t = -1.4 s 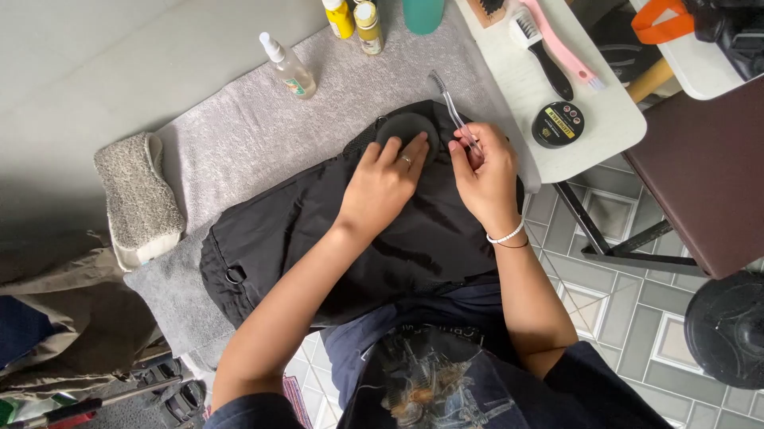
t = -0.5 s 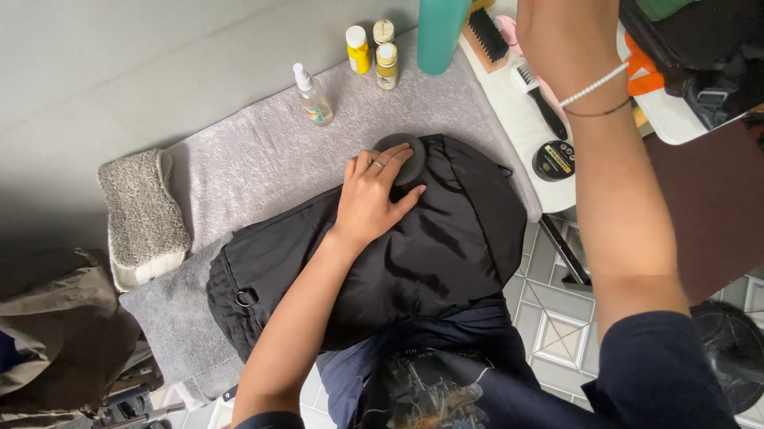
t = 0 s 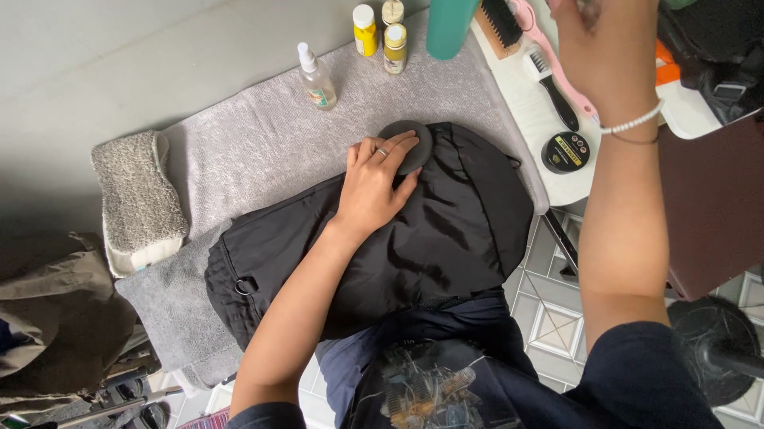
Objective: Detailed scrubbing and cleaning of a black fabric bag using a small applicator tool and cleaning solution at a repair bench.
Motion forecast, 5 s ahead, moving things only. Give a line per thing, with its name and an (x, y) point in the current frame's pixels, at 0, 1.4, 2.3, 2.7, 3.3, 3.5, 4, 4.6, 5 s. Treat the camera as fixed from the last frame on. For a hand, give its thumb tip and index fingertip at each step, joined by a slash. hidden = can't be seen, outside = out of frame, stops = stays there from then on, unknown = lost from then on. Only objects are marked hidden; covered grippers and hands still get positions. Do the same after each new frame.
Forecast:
round dark gray sponge pad: (405, 147) (405, 145) (400, 144) (404, 143) (402, 143) (403, 142) (455, 175) (435, 171) (372, 180)
gray toothbrush: hidden (491, 156) (468, 176) (457, 174) (473, 168) (474, 171) (501, 123) (452, 130) (453, 132)
left hand: (417, 171)/(415, 140) (409, 171)/(416, 140) (397, 166)/(411, 138) (397, 164)/(411, 137) (397, 164)/(411, 138) (397, 164)/(411, 137) (449, 191)/(471, 174) (426, 182)/(441, 170) (374, 188)/(384, 176)
right hand: (559, 7)/(547, 25) (514, 160)/(502, 159) (491, 172)/(480, 169) (480, 177)/(470, 175) (498, 173)/(488, 171) (501, 171)/(491, 169) (511, 140)/(500, 132) (463, 140)/(458, 143) (467, 143)/(460, 144)

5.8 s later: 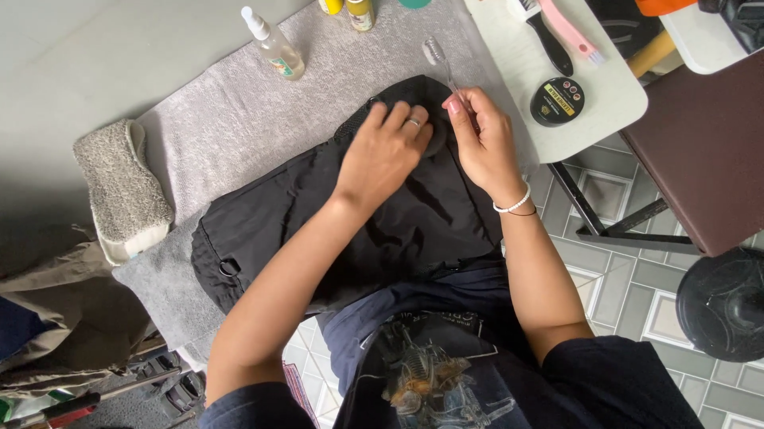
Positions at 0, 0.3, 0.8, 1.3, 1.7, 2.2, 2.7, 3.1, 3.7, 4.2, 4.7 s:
black fabric bag: (361, 209) (361, 209) (361, 209) (358, 212) (358, 214) (370, 206) (377, 208) (370, 207) (377, 208) (383, 219) (396, 292)
round dark gray sponge pad: (425, 133) (419, 128) (356, 136) (213, 211) (222, 209) (226, 205) (242, 223) (306, 194) (386, 158) (357, 235) (283, 308)
gray toothbrush: (452, 83) (457, 81) (454, 86) (423, 88) (453, 114) (493, 170) (497, 175) (493, 171) (542, 196) (569, 203) hidden
left hand: (410, 134)/(419, 126) (406, 129)/(405, 133) (343, 160)/(344, 130) (220, 235)/(203, 211) (220, 235)/(205, 211) (224, 232)/(212, 210) (227, 231)/(225, 203) (362, 156)/(354, 184) (431, 109)/(397, 109) (404, 163)/(364, 173) outside
right hand: (455, 100)/(446, 107) (459, 101)/(448, 109) (451, 106)/(447, 110) (421, 114)/(437, 94) (458, 133)/(460, 117) (511, 187)/(509, 178) (508, 190)/(504, 173) (510, 183)/(504, 168) (498, 209)/(526, 217) (492, 226)/(534, 221) (634, 225)/(705, 213)

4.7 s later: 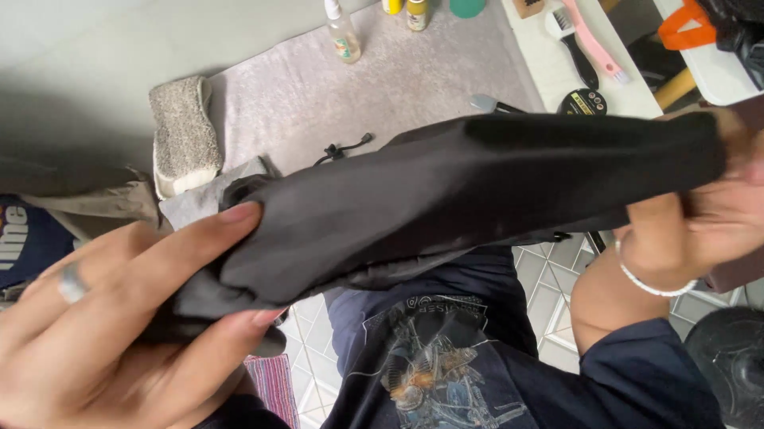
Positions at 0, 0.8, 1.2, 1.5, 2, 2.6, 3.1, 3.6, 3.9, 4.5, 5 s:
black fabric bag: (430, 203) (373, 176) (387, 177) (384, 157) (373, 157) (377, 151) (389, 158) (379, 159) (375, 160) (373, 160) (365, 163)
round dark gray sponge pad: (334, 196) (183, 283) (295, 259) (309, 224) (311, 217) (348, 186) (347, 178) (288, 181) (276, 193) (272, 186) (262, 189)
gray toothbrush: hidden hidden (529, 50) (479, 62) (417, 77) (433, 69) (420, 72) (407, 74) (399, 75) (340, 137) (326, 149)
left hand: (287, 289)/(241, 211) (242, 249)/(191, 227) (310, 222)/(288, 214) (303, 171)/(294, 174) (309, 167)/(290, 163) (355, 134)/(340, 162) (360, 123)/(337, 157) (315, 142)/(306, 135) (307, 162)/(302, 159) (299, 144)/(310, 147) (290, 153)/(299, 154)
right hand: (642, 151)/(701, 139) (551, 86)/(595, 43) (476, 117)/(505, 106) (424, 87)/(448, 71) (422, 96)/(427, 95) (423, 83)/(432, 95) unknown

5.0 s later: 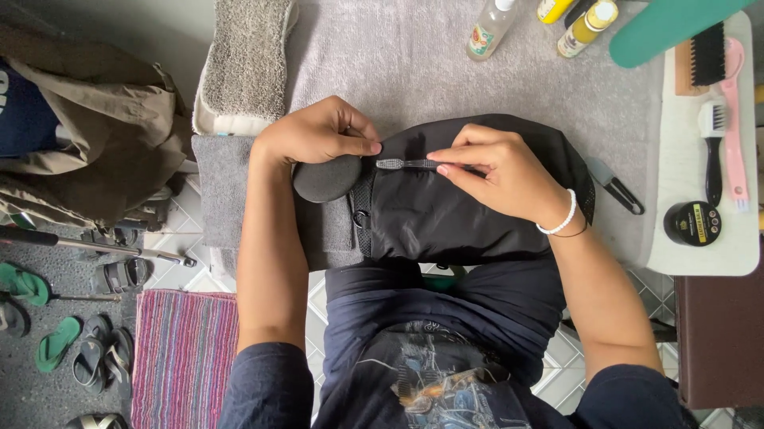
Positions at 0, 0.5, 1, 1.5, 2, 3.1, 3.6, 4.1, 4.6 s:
gray toothbrush: (426, 164) (426, 157) (442, 159) (444, 166) (451, 168) (467, 161) (471, 167) (462, 170) (456, 164)
right hand: (444, 166)/(429, 158) (445, 160)/(432, 152) (458, 165)/(444, 155) (459, 165)/(445, 158) (465, 169)/(451, 163) (484, 165)/(472, 157) (490, 171)/(476, 166) (477, 173)/(465, 169) (473, 167)/(462, 161)

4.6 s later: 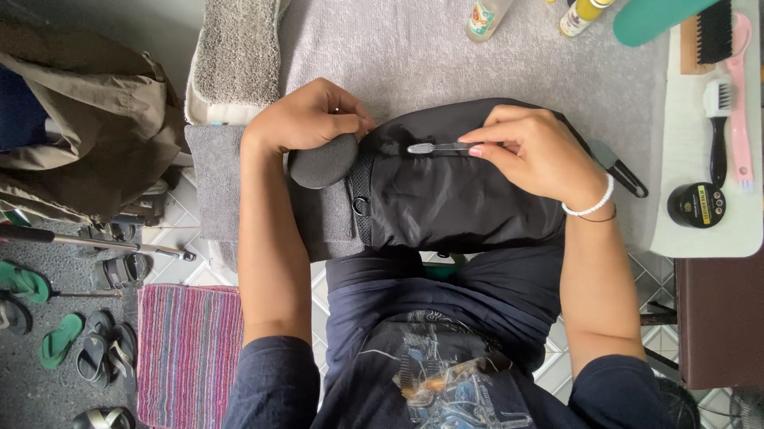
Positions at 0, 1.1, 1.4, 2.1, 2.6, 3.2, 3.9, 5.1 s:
round dark gray sponge pad: (322, 160) (315, 154) (317, 154) (316, 153) (318, 151) (341, 96) (419, 169) (430, 166)
gray toothbrush: (457, 147) (410, 147) (410, 142) (417, 148) (429, 150) (448, 157) (481, 138) (482, 138)
left hand: (362, 123)/(373, 132) (348, 109)/(369, 128) (345, 108)/(370, 124) (348, 107)/(369, 121) (348, 107)/(370, 119) (336, 23)/(307, 75) (402, 175)/(427, 156) (416, 170)/(431, 152)
right hand: (475, 150)/(463, 144) (426, 151)/(416, 140) (426, 147)/(415, 136) (433, 151)/(424, 141) (446, 154)/(435, 145) (461, 171)/(456, 157) (490, 154)/(485, 144) (490, 152)/(484, 143)

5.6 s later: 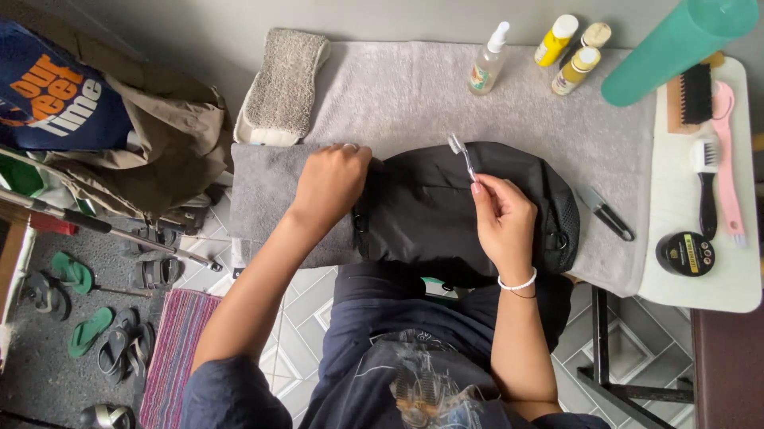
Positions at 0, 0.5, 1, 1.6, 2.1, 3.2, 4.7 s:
round dark gray sponge pad: (371, 168) (388, 180) (387, 146) stops
gray toothbrush: (470, 170) (471, 170) (441, 192) (689, 79) hidden (453, 181) (472, 182)
left hand: (356, 163)/(362, 165) (374, 179)/(385, 176) (377, 154)/(381, 137) (373, 154)/(381, 142) (374, 155)/(382, 145) (371, 153)/(381, 139) (372, 154)/(380, 138)
right hand: (476, 182)/(472, 175) (479, 184)/(473, 176) (456, 202)/(443, 189) (701, 105)/(681, 84) outside (467, 182)/(454, 175) (486, 185)/(473, 181)

